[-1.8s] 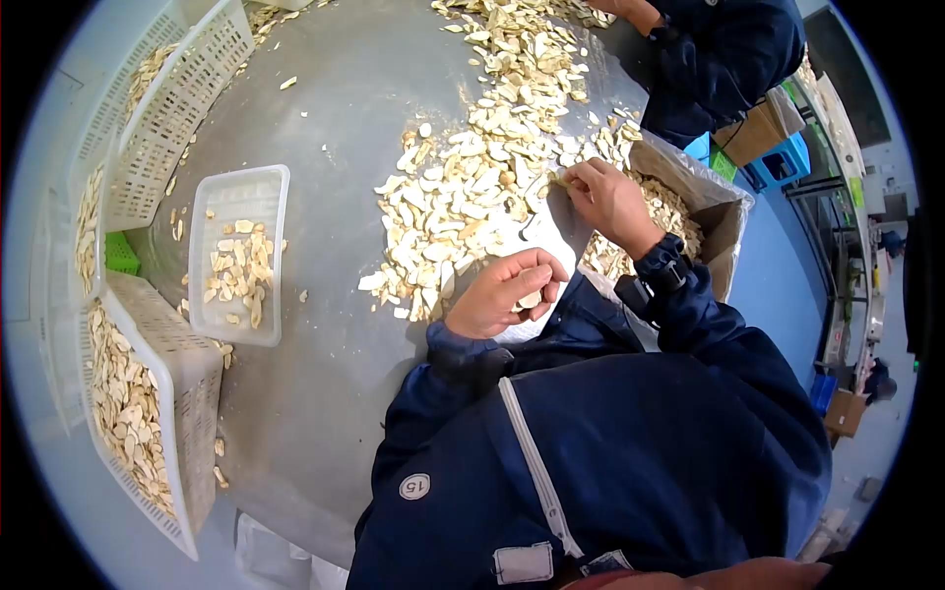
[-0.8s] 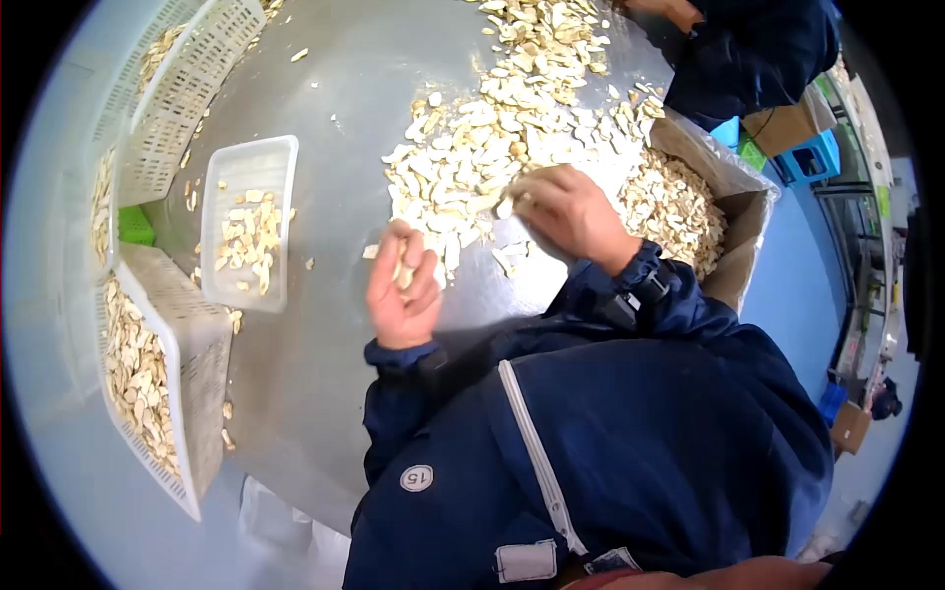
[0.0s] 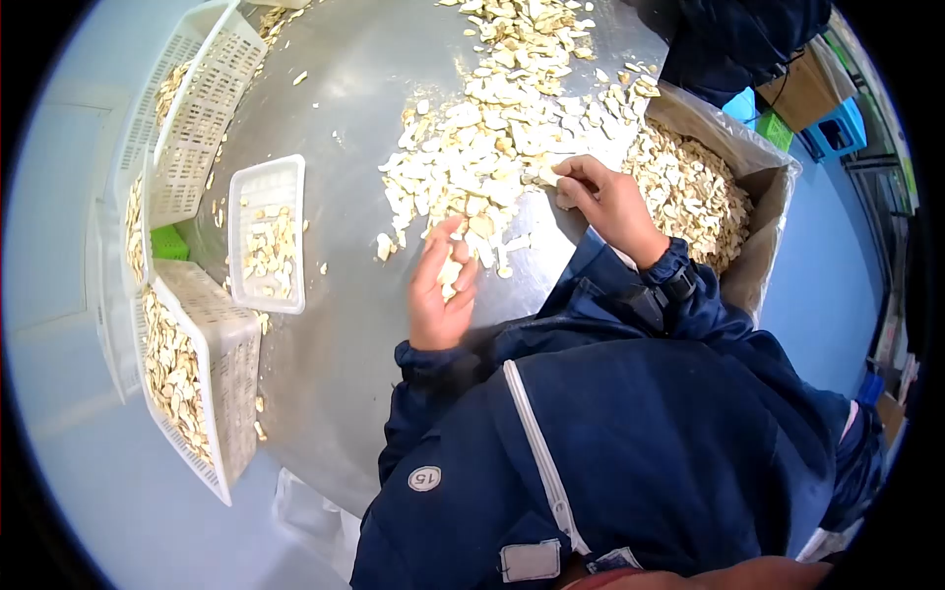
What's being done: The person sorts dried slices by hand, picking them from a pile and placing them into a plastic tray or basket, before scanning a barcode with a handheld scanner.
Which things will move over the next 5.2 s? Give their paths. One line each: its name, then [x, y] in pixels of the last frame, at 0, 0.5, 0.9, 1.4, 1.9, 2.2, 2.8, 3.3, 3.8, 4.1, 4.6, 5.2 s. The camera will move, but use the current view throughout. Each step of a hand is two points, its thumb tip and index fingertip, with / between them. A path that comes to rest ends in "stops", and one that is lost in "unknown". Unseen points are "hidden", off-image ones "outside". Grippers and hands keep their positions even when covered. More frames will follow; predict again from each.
handful of dried slices: [449, 274] [453, 289] [444, 299] [455, 288] [447, 286] [448, 285] [452, 287] [456, 287] [457, 296] [455, 302] [459, 308] [441, 301]
loose pile of dried slices: [461, 170] [461, 170] [461, 170] [461, 170] [461, 170] [461, 170] [461, 170] [461, 170] [461, 170] [461, 170] [461, 149] [482, 133]
long pale dried slice: [549, 176] [505, 195] hidden hidden hidden hidden hidden hidden hidden hidden hidden hidden
left hand: [440, 240]/[454, 217] [434, 255]/[463, 246] [425, 267]/[450, 275] [434, 252]/[466, 234] [437, 258]/[453, 254] [441, 260]/[455, 252] [444, 262]/[465, 242] [456, 267]/[475, 244] [454, 262]/[475, 247] [454, 268]/[477, 252] [463, 273]/[482, 265] [432, 263]/[447, 254]
right hand: [565, 186]/[563, 174] [527, 206]/[520, 200] [506, 286]/[490, 272] [570, 167]/[567, 150] [531, 161]/[526, 152] [522, 187]/[521, 166] [514, 192]/[504, 169] [567, 163]/[550, 151] [530, 192]/[533, 179] [476, 186]/[479, 176] [467, 240]/[439, 220] [531, 207]/[520, 178]

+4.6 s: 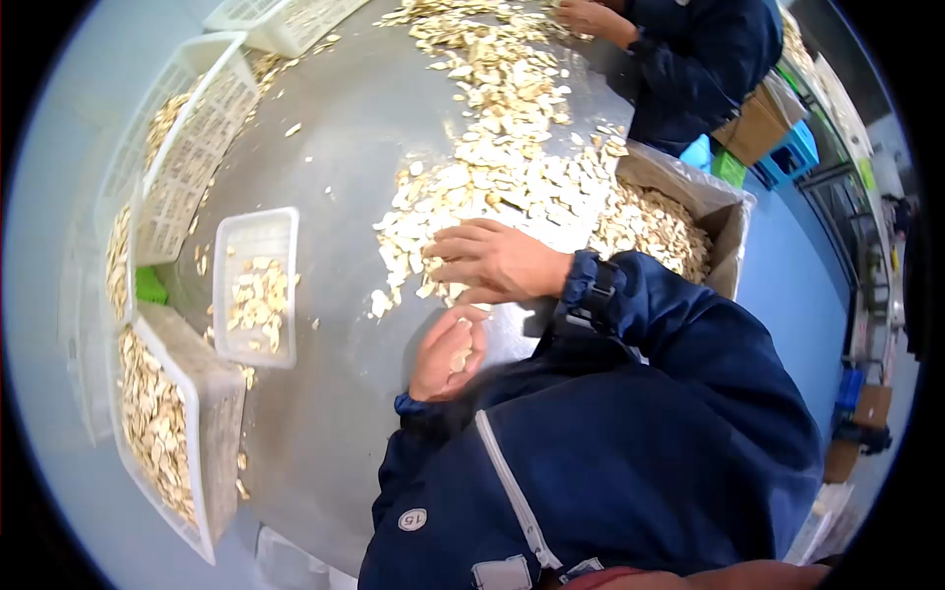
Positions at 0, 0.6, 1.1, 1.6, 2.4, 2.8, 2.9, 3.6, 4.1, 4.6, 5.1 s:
handful of dried slices: [461, 358] [442, 352] [388, 331] [461, 315] [425, 365] [425, 362] [424, 360] [432, 346] [473, 324] stops
loose pile of dried slices: [455, 209] [472, 196] [469, 194] [477, 200] [467, 208] [455, 181] stops
left hand: [463, 325]/[480, 317] [432, 317]/[447, 308] [372, 313]/[372, 283] [453, 290]/[462, 267] [415, 337]/[428, 321] [417, 334]/[432, 319] [416, 332]/[432, 317] [423, 322]/[443, 308] [466, 298]/[490, 287] stops
right hand: [466, 294]/[440, 276] [523, 262]/[513, 236] [490, 259]/[478, 238] [587, 195]/[589, 188] [414, 302]/[376, 281] [603, 221]/[597, 207] [597, 205]/[592, 188] [594, 220]/[593, 209] [634, 241]/[631, 227] [634, 258]/[623, 239] [590, 250]/[589, 214]

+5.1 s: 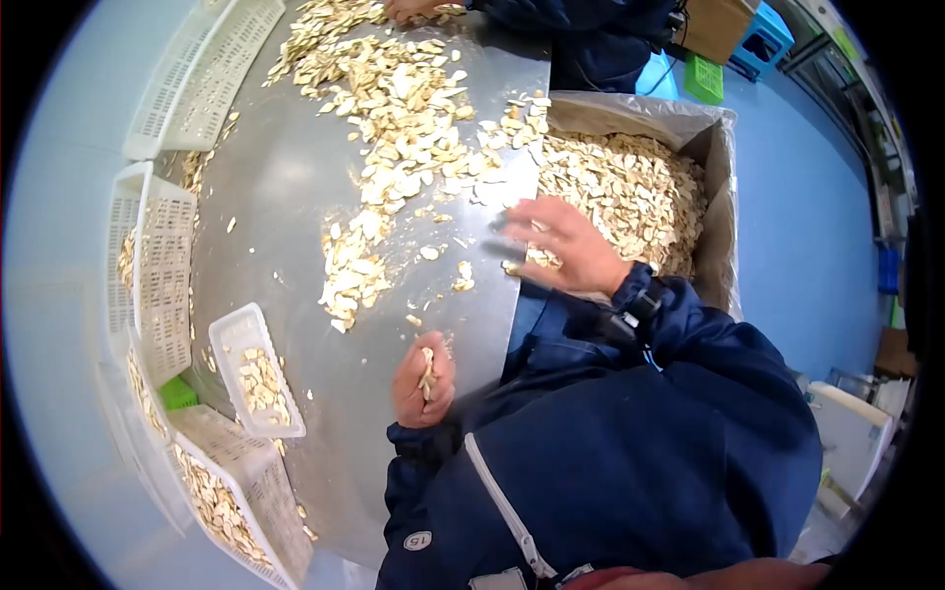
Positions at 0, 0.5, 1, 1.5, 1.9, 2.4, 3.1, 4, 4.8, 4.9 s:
loose pile of dried slices: [369, 221] [369, 221] [369, 221] [369, 221] [369, 221] [369, 221] [369, 221] [369, 221] [349, 260] [370, 225]
narrow white dried slice: hidden hidden hidden hidden [426, 355] [381, 341] [381, 341] hidden hidden hidden
left hand: [414, 353]/[436, 334] [419, 353]/[439, 336] [417, 352]/[437, 335] [417, 353]/[436, 334] [408, 350]/[434, 334] [412, 351]/[429, 355] [384, 345]/[427, 342] [408, 353]/[434, 367] [399, 354]/[417, 356] [399, 355]/[419, 356]
right hand: [524, 265]/[504, 232] [535, 194]/[518, 184] [526, 174]/[517, 160] [503, 197]/[501, 186] [440, 262]/[452, 246] [496, 154]/[486, 140] [404, 302]/[399, 292] [383, 342]/[370, 337] [356, 313]/[327, 297] [369, 268]/[345, 255]

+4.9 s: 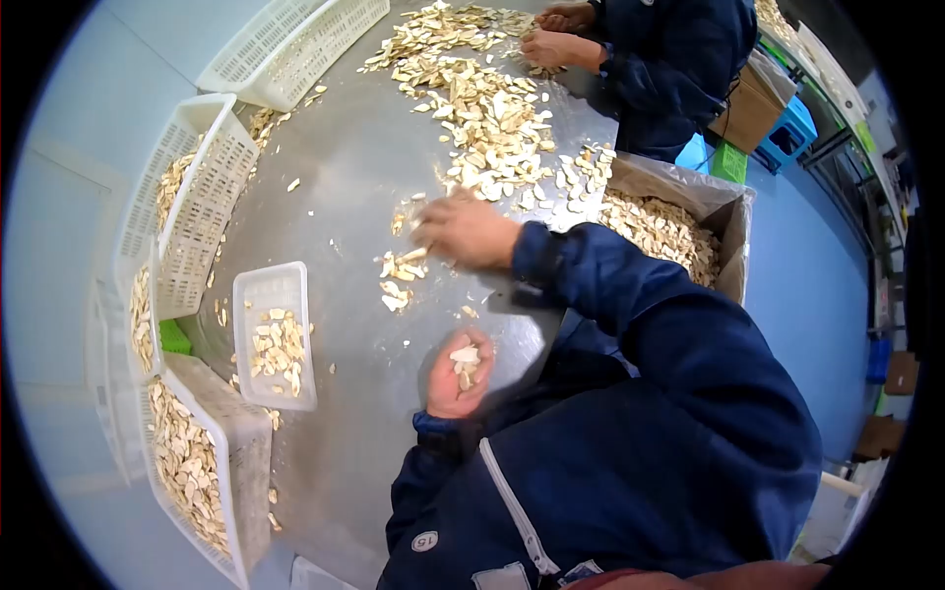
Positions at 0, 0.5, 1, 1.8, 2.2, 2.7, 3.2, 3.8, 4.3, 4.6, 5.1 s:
loose pile of dried slices: [443, 218] [503, 160] [463, 232] [417, 260] stops
left hand: [455, 336]/[475, 339] [462, 338]/[481, 340] [466, 335]/[483, 338] [453, 328]/[479, 338] [452, 330]/[475, 334] [452, 328]/[476, 337] [439, 329]/[472, 335] stops
right hand: [438, 254]/[417, 237] [485, 122]/[482, 95] [544, 238]/[527, 225] [469, 251]/[464, 243] [490, 155]/[482, 150] [414, 228]/[417, 218] [457, 261]/[429, 253] [501, 193]/[505, 189] [327, 308]/[293, 291] [497, 217]/[478, 202] [437, 225]/[429, 215]

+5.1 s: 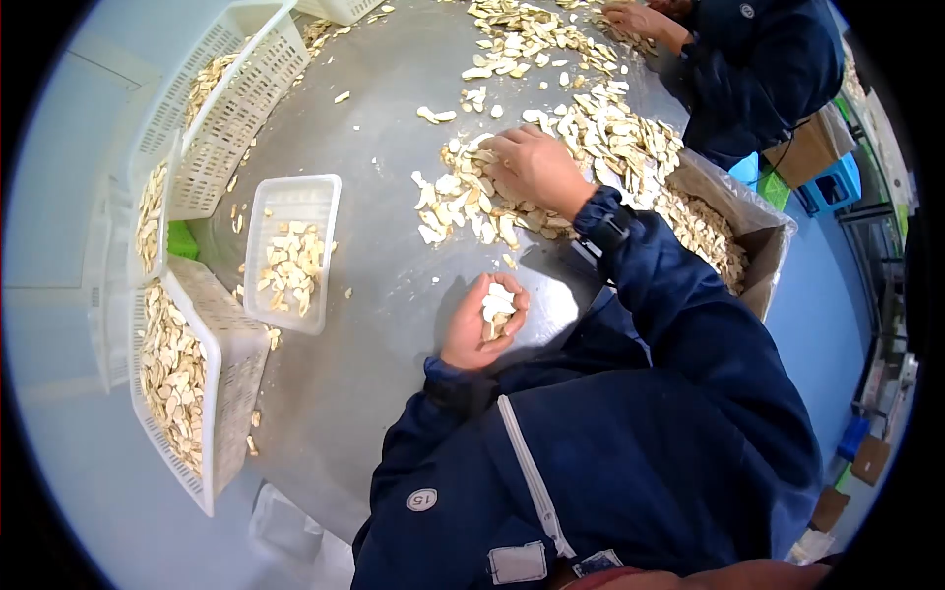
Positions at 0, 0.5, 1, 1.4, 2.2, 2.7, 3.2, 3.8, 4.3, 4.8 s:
oblong pale dried slice: hidden [508, 171] [506, 297] [499, 301] hidden hidden hidden hidden hidden hidden
right hand: [497, 165]/[490, 153] [526, 178]/[522, 171] [562, 220]/[557, 213] [531, 205]/[523, 187] [458, 213]/[466, 205] [470, 213]/[467, 205] [503, 147]/[501, 138] [502, 180]/[496, 174] [507, 170]/[508, 164] [466, 188]/[469, 181]

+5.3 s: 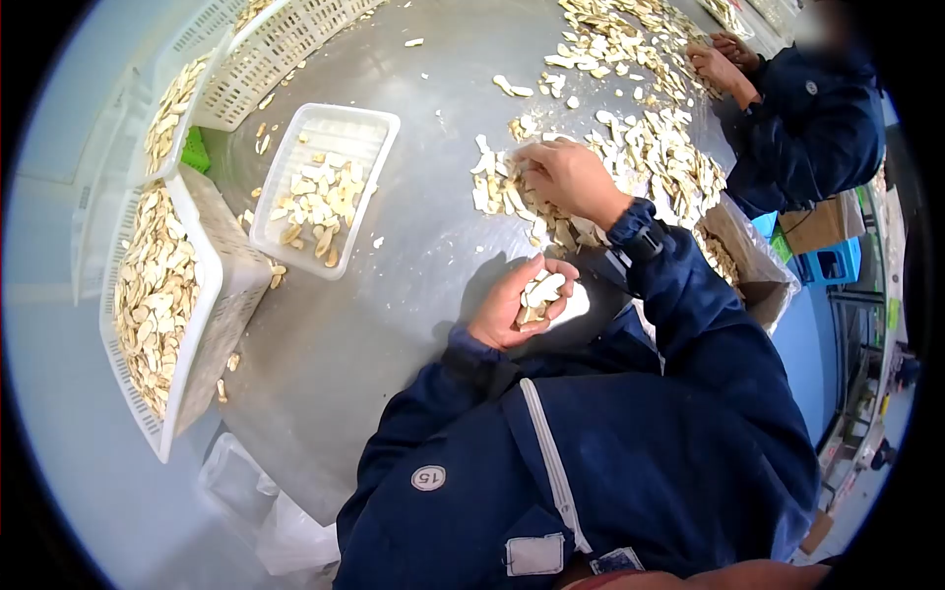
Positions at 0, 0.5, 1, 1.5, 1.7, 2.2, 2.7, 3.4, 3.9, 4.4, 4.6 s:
loose pile of dried slices: [524, 192] [538, 208] [563, 203] stops
curved white dried slice: hidden hidden hidden hidden hidden hidden hidden [574, 172] [581, 196] hidden hidden
right hand: [531, 174]/[523, 161] [511, 174]/[504, 158] [616, 204]/[602, 195] [651, 145]/[648, 135] [599, 165]/[593, 156] [577, 250]/[568, 238] [595, 216]/[590, 188] [579, 180]/[574, 168] [594, 193]/[578, 185] [602, 238]/[599, 222] [566, 281]/[561, 253]

